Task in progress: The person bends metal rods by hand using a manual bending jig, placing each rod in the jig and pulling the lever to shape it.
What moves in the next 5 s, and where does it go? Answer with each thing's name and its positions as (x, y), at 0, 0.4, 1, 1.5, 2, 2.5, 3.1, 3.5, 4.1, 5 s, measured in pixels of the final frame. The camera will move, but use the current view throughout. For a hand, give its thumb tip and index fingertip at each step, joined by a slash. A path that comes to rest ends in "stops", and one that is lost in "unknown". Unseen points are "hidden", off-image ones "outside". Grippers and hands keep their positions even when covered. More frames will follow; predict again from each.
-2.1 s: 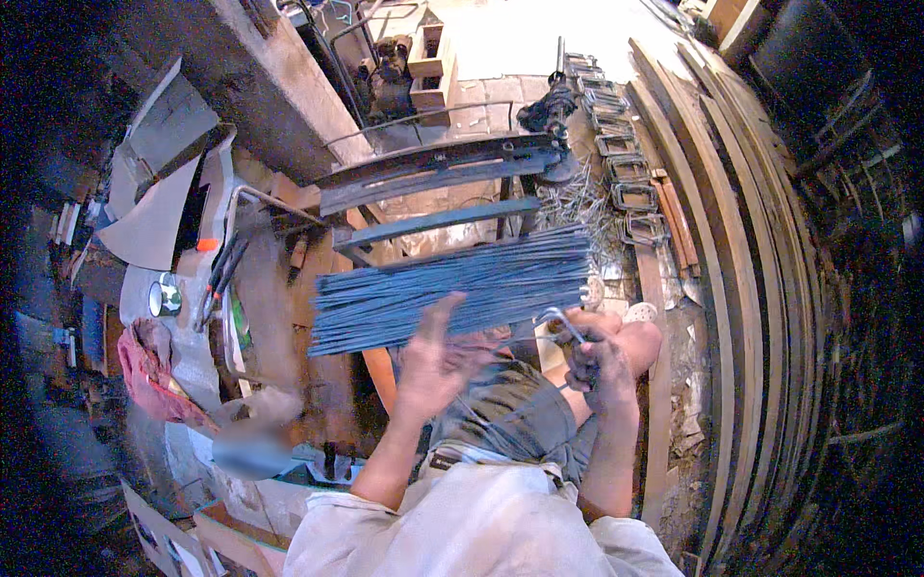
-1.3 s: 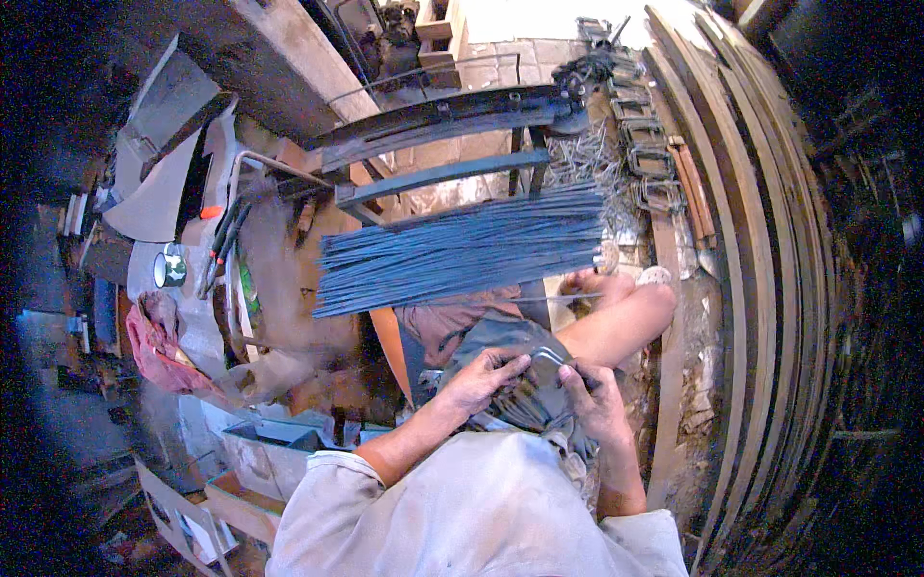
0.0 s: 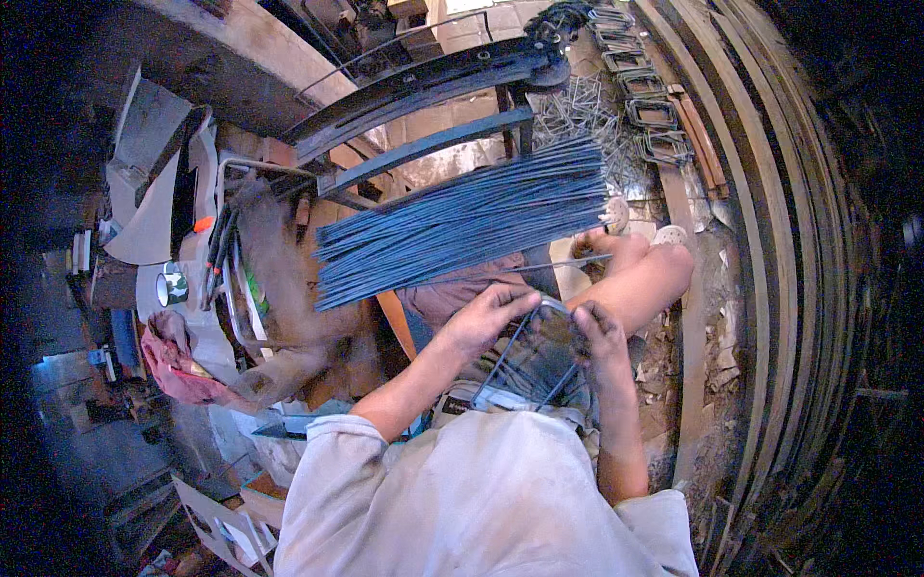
rectangular bent metal stirrup: (528, 358) (539, 349) (530, 348) (522, 363) (537, 338) (551, 332) (549, 346) (560, 334) (554, 301) (566, 300)
left hand: (541, 296)/(546, 305) (537, 280)/(552, 291) (531, 285)/(538, 288) (513, 330)/(497, 315) (539, 278)/(540, 298) (529, 278)/(540, 296) (536, 305)/(546, 315) (537, 305)/(541, 302) (474, 253)/(490, 274) (475, 255)/(495, 260)
right hand: (576, 312)/(570, 314) (584, 296)/(576, 298) (572, 296)/(565, 300) (547, 324)/(547, 320) (575, 296)/(566, 294) (604, 275)/(588, 280) (609, 294)/(602, 315) (621, 291)/(604, 309) (649, 278)/(629, 289) (663, 283)/(640, 290)

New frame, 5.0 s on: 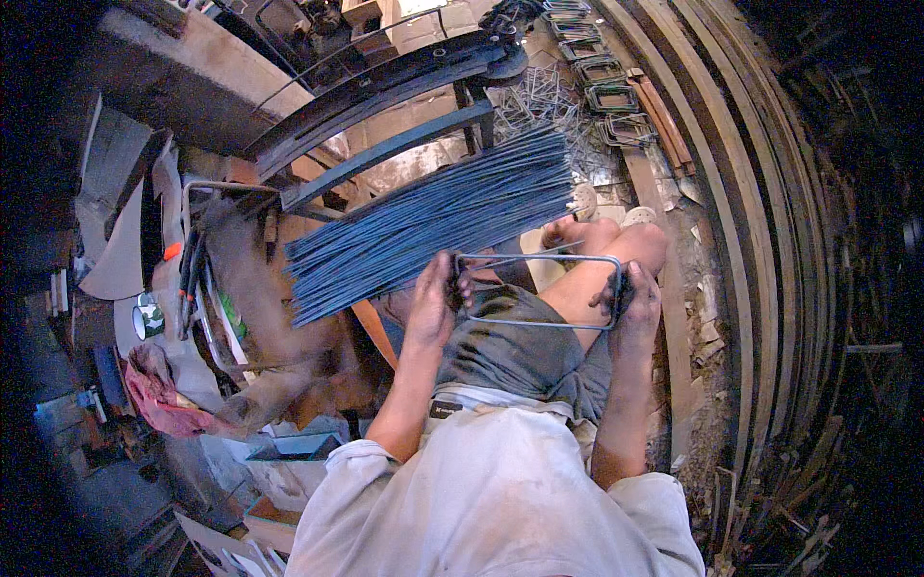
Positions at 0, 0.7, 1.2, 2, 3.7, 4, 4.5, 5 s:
rectangular bent metal stirrup: (540, 291) (664, 320) hidden hidden hidden hidden hidden hidden
thin metal rod: (525, 255) (525, 255) (494, 262) (473, 281) (534, 236) (599, 178) (622, 43) (615, 37)
left hand: (443, 255)/(464, 259) (486, 254)/(494, 244) (437, 276)/(439, 271) (424, 319)/(409, 312) (451, 268)/(443, 253) (587, 199)/(575, 176) (606, 36)/(608, 35) (599, 34)/(601, 35)
right hand: (637, 263)/(614, 273) (696, 289)/(676, 294) (599, 181)/(602, 195) (477, 275)/(464, 264) (641, 210)/(657, 203) (618, 155)/(633, 157) (646, 19)/(659, 30) outside

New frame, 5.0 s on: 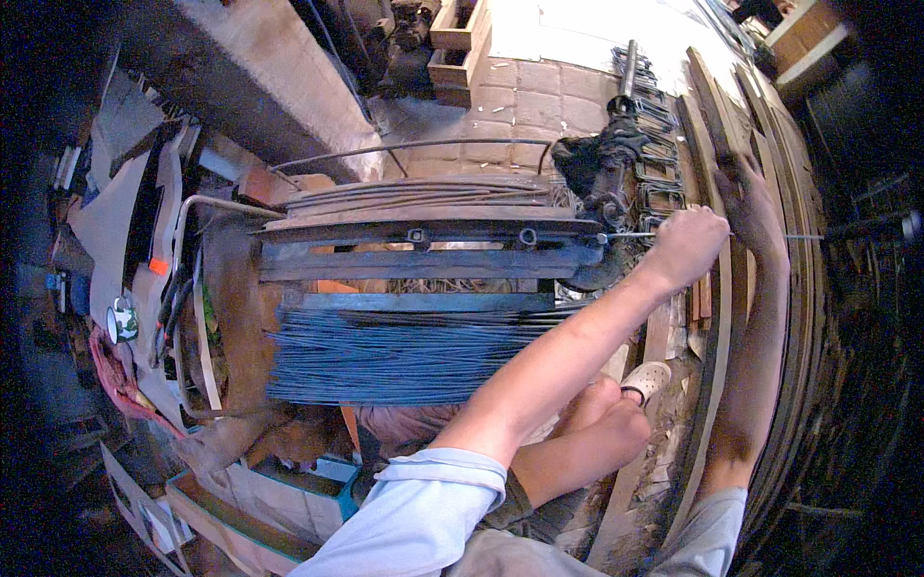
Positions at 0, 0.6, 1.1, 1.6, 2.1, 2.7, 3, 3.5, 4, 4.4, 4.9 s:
thin metal rod: (715, 235) (709, 244) (715, 237) (717, 260) (617, 444) (555, 509) (645, 442) (680, 288) (675, 234) (663, 237) (662, 241)
rag-wrapped bending lever: (618, 141) (644, 146) (637, 143) (630, 148) (690, 306) (678, 371) (646, 165) stops
left hand: (704, 237)/(705, 236) (702, 240)/(703, 229) (692, 240)/(689, 226) (676, 247)/(664, 243) (644, 402)/(632, 377) (548, 530)/(560, 508) (637, 518)/(646, 500) (512, 347)/(506, 314) (508, 258)/(502, 232) (507, 262)/(499, 245) (504, 269)/(494, 252)
right hand: (720, 175)/(721, 156) (653, 138)/(645, 122) (642, 140)/(634, 129) (635, 142)/(626, 135) (700, 293)/(695, 286) (675, 353)/(708, 341) (635, 381)/(640, 367) (701, 326)/(699, 298) (691, 238)/(690, 230) (678, 246)/(681, 240) (694, 206)/(692, 192)

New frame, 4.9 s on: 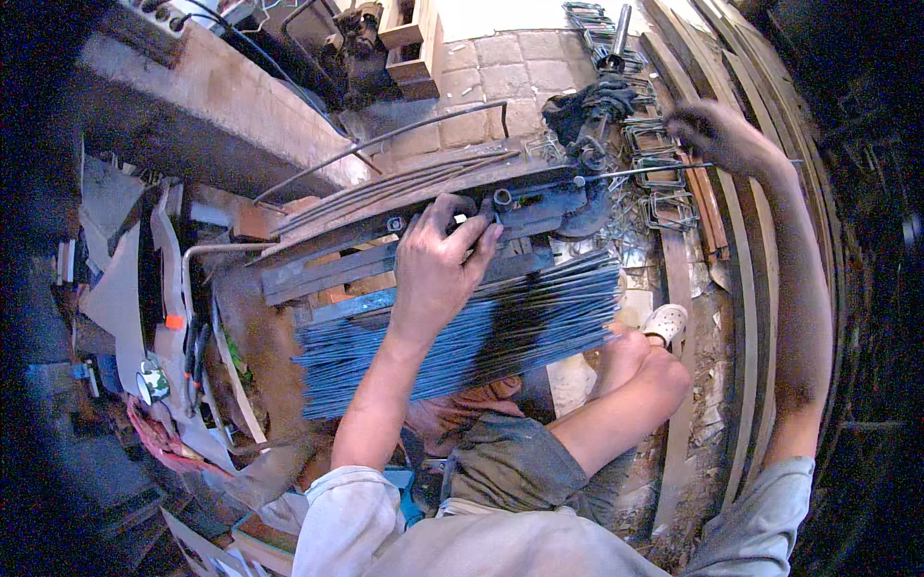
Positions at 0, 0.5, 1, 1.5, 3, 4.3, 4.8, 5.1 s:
thin metal rod: (647, 170) (664, 172) (664, 210) (624, 309) (588, 298) (566, 166) (574, 300) (601, 325)
rag-wrapped bending lever: (606, 97) (623, 99) (655, 140) (704, 265) (616, 104) stops
left hand: (495, 235)/(481, 220) (503, 247)/(478, 219) (490, 239)/(469, 211) (510, 223)/(485, 194) (473, 202)/(442, 166) (420, 267)/(406, 234) (441, 253)/(420, 233) (501, 206)/(480, 183)
right hand: (675, 132)/(669, 119) (615, 88)/(608, 81) (652, 122)/(649, 115) (701, 238)/(703, 224) (629, 351)/(633, 324) (630, 160)/(637, 150) (621, 375)/(624, 350) (601, 385)/(610, 360)

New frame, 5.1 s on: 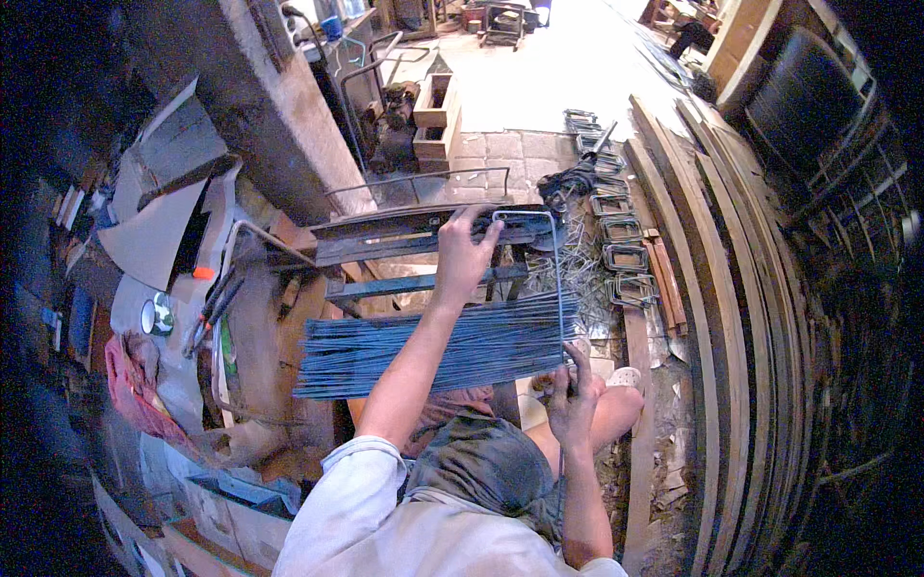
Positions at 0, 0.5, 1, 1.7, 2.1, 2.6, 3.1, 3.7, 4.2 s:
thin metal rod: (560, 310) (563, 309) (594, 313) (626, 261) (568, 319) (578, 320) (576, 316) (534, 319) (486, 226)
left hand: (501, 222)/(490, 209) (500, 226)/(496, 213) (501, 220)/(492, 214) (504, 224)/(493, 226) (503, 236)/(497, 230) (498, 234)/(490, 228) (497, 235)/(486, 225) (464, 212)/(456, 206) (340, 265)/(364, 249)
right hand: (561, 368)/(568, 348) (563, 360)/(569, 336) (608, 339)/(598, 307) (658, 236)/(618, 262) (566, 388)/(586, 358) (592, 395)/(585, 381) (599, 387)/(588, 373) (591, 345)/(605, 337) (594, 264)/(604, 258)

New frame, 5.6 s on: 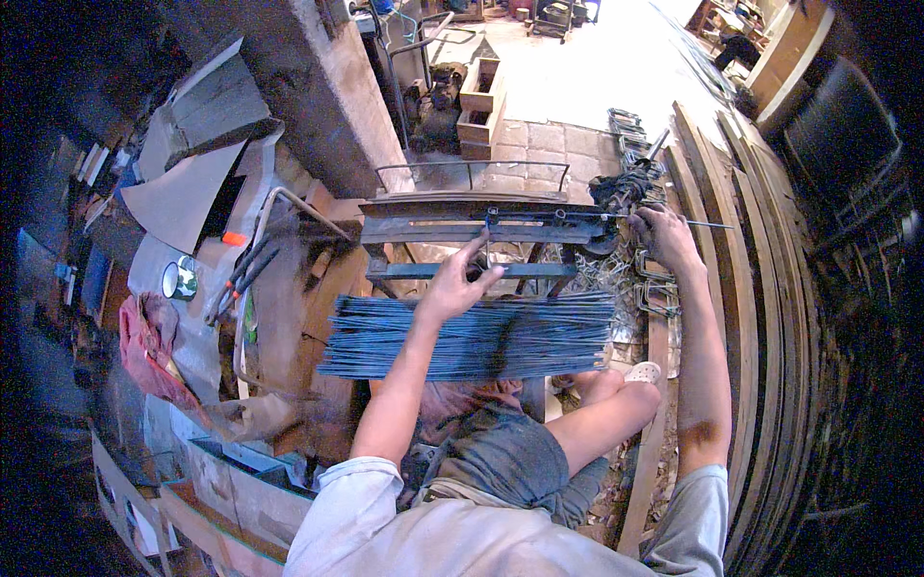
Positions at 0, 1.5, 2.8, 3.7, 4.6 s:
thin metal rod: (577, 215) (559, 219) (553, 222) (554, 218) (562, 214)
rag-wrapped bending lever: (632, 183) (632, 183) (628, 183) (667, 231) (673, 289)
left hand: (497, 270)/(484, 236) (487, 275)/(482, 225) (475, 278)/(474, 228) (473, 272)/(475, 225) (484, 263)/(476, 214)
right hand: (631, 221)/(638, 216) (631, 227)/(637, 223) (644, 181)/(635, 164) (682, 232)/(682, 222) (688, 292)/(692, 285)

